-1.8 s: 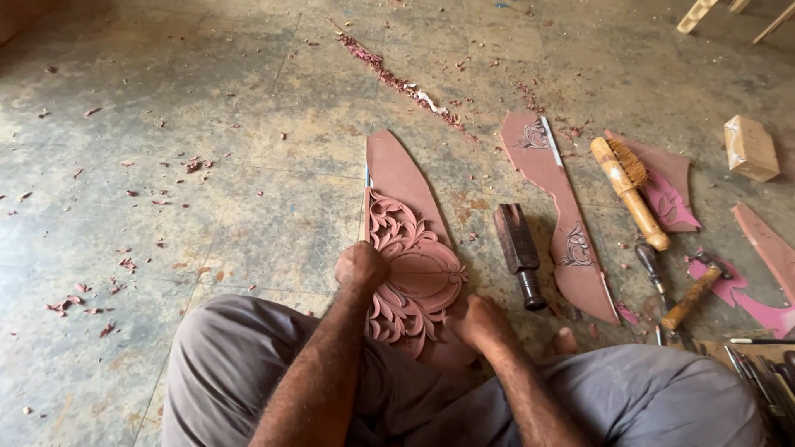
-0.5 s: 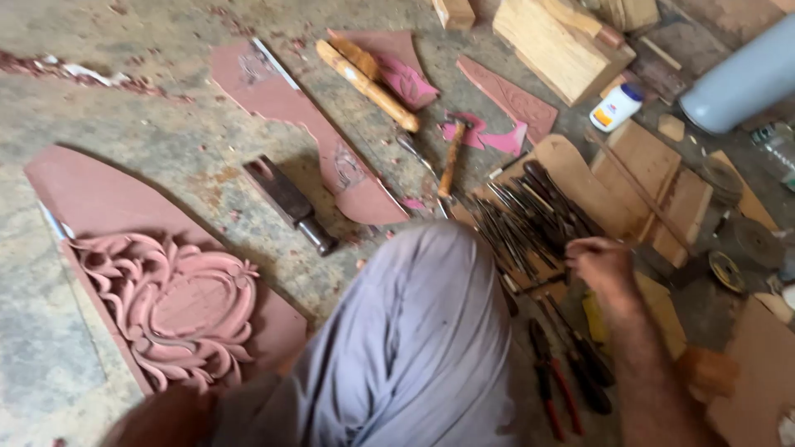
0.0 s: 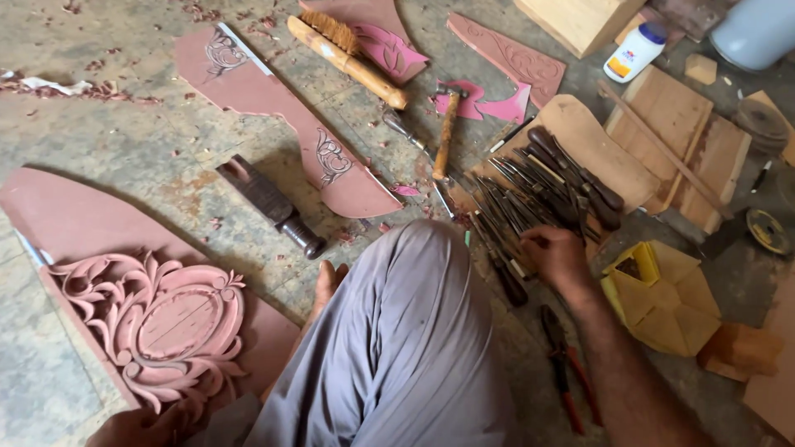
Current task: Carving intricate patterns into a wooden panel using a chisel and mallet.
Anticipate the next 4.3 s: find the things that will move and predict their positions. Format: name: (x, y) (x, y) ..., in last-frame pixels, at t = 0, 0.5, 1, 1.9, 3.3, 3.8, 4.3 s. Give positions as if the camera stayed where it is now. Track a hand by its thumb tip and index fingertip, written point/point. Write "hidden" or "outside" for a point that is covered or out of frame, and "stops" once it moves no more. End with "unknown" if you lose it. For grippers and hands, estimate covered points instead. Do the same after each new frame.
dark wooden mallet: (270, 204) (270, 204) (270, 204) (270, 204) (111, 328) (110, 318) (110, 317)
thin steel chisel: (518, 233) hidden hidden (12, 306) (59, 328) stops
left hand: (322, 263)/(348, 267) (303, 301)/(314, 303) (226, 431)/(223, 429) (22, 330)/(26, 313) (86, 335)/(72, 317) (75, 336)/(71, 313) (76, 335)/(67, 312)
right hand: (524, 242)/(523, 233) (489, 236)/(493, 236) unknown

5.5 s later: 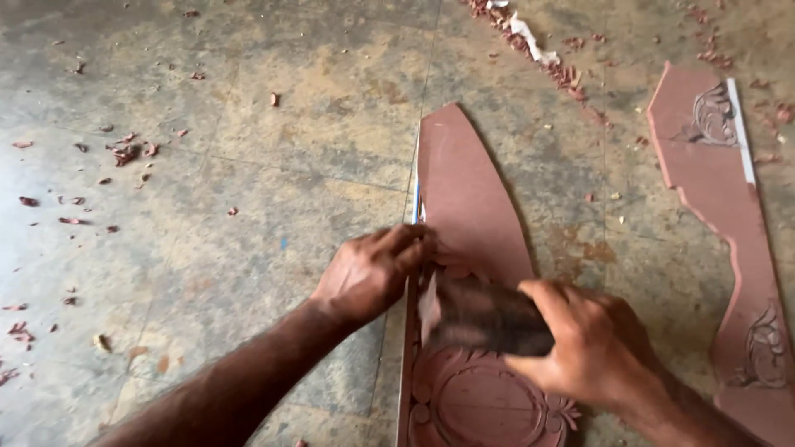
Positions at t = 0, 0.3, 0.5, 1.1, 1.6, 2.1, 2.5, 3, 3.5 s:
dark wooden mallet: (503, 320) (522, 350) (525, 352) (616, 254) (674, 285) (713, 277) stops
thin steel chisel: (421, 248) (435, 284) (437, 285) (329, 162) (242, 171) outside outside outside hidden
left hand: (423, 253)/(439, 234) (419, 284)/(443, 263) (425, 286)/(441, 264) (347, 171)/(354, 167) (260, 173)/(264, 169) outside outside (586, 403)/(543, 362) (532, 343)/(500, 293)
right hand: (513, 351)/(528, 284) (526, 376)/(529, 310) (530, 375)/(536, 313) (599, 291)/(637, 262) (646, 300)/(686, 295) outside outside outside outside

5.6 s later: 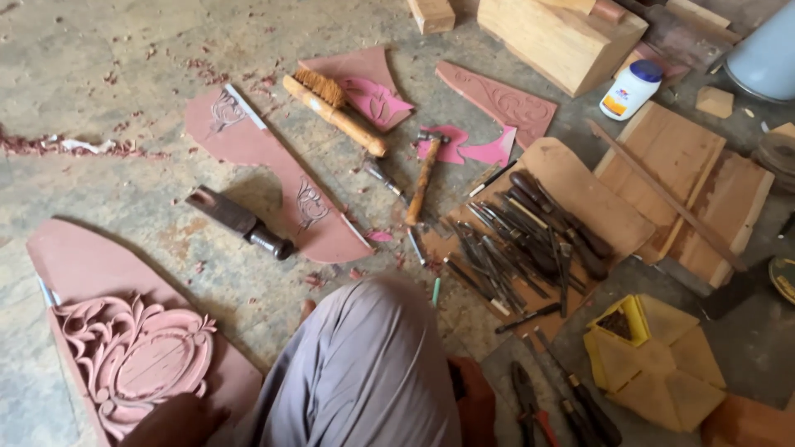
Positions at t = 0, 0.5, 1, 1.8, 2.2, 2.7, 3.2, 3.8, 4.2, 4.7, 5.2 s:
carving chisel with dark handle and brass ferrule: (456, 379) (387, 338) (304, 289) (175, 415) (163, 424) (152, 415) (146, 398) (166, 391) (171, 384) (167, 382) (171, 376)
right hand: (443, 379)/(445, 360) (626, 338)/(615, 317) (295, 284)/(307, 278) (166, 431)/(179, 415) (151, 420)/(164, 411) (140, 400)/(157, 372) (125, 381)/(133, 360) (138, 369)/(155, 353) (146, 367)/(155, 354) (146, 370)/(151, 357) (149, 361)/(159, 346)

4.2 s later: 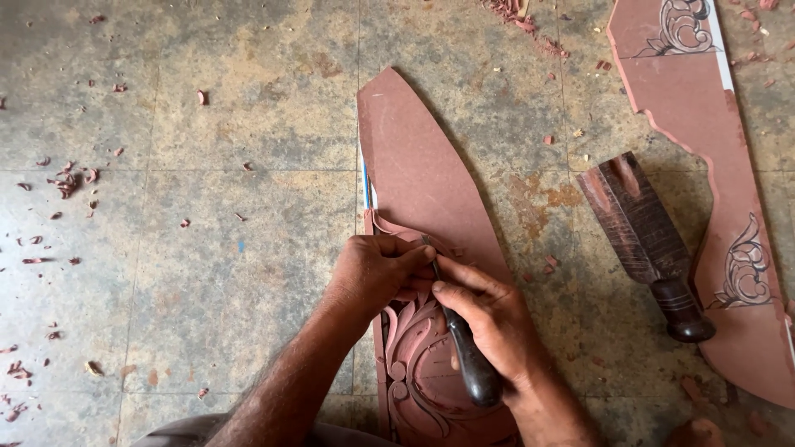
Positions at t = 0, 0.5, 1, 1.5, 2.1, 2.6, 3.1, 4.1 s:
left hand: (427, 250)/(427, 262) (414, 246)/(417, 256) (410, 250)/(364, 243) (430, 262)/(354, 237) (428, 260)/(354, 241) (415, 252)/(356, 238) (431, 264)/(353, 235) (416, 256)/(355, 238)
right hand: (444, 291)/(436, 260) (433, 287)/(423, 255) (451, 289)/(444, 253) (445, 289)/(436, 259) (443, 288)/(432, 259) (429, 287)/(421, 256) (452, 286)/(437, 260) (429, 284)/(419, 255)

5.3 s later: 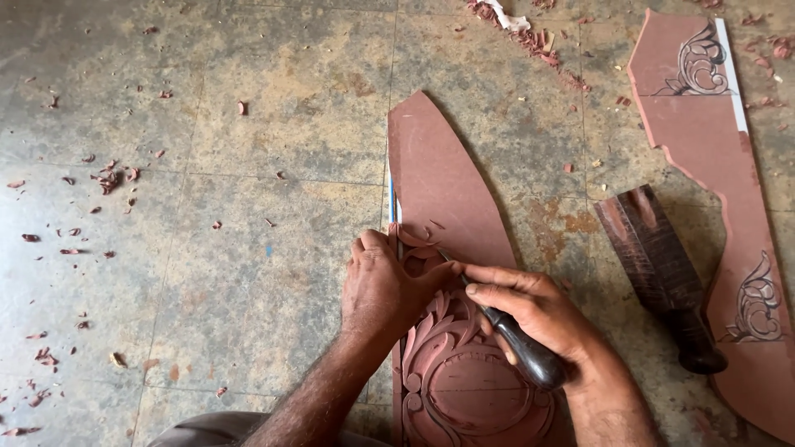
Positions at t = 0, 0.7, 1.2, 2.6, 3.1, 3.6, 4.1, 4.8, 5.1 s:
carving chisel with dark handle and brass ferrule: (492, 315) (479, 320) (536, 281) (493, 304) (492, 303) (482, 302) (480, 304) (488, 302) (487, 298)
left hand: (458, 274)/(385, 246) (445, 272)/(385, 250) (434, 247)/(388, 242) (461, 273)/(386, 249) (460, 273)/(386, 250) (451, 270)/(382, 248) stops
right hand: (480, 293)/(463, 275) (460, 295)/(448, 270) (520, 283)/(521, 231) (510, 314)/(502, 288) (508, 311)/(500, 284) (500, 315)/(489, 289) (489, 317)/(481, 291) (499, 308)/(491, 286) (501, 307)/(490, 283)

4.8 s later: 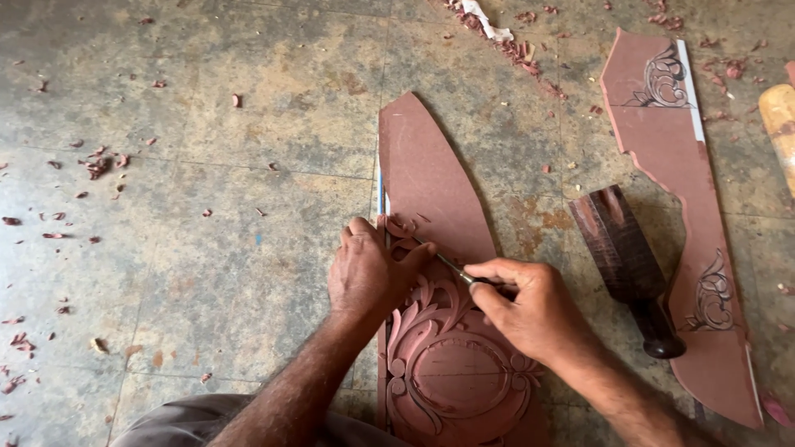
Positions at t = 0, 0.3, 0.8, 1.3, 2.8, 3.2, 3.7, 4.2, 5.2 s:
carving chisel with dark handle and brass ferrule: (470, 281) (469, 277) (467, 282) (586, 259) (785, 365) (771, 361) stops
narrow pink panel with sketched motifs: (693, 200) (693, 200) (693, 200) (693, 200) (763, 171) (765, 162) stops
left hand: (434, 255)/(370, 235) (434, 253)/(370, 235) (431, 253)/(371, 235) (435, 269)/(372, 233) (428, 262)/(378, 236) (390, 253)/(374, 231) unknown
right hand: (478, 291)/(470, 272) (479, 290)/(470, 270) (474, 295)/(466, 271) (576, 243)/(565, 216) (756, 322)/(773, 326) outside outside outside unknown

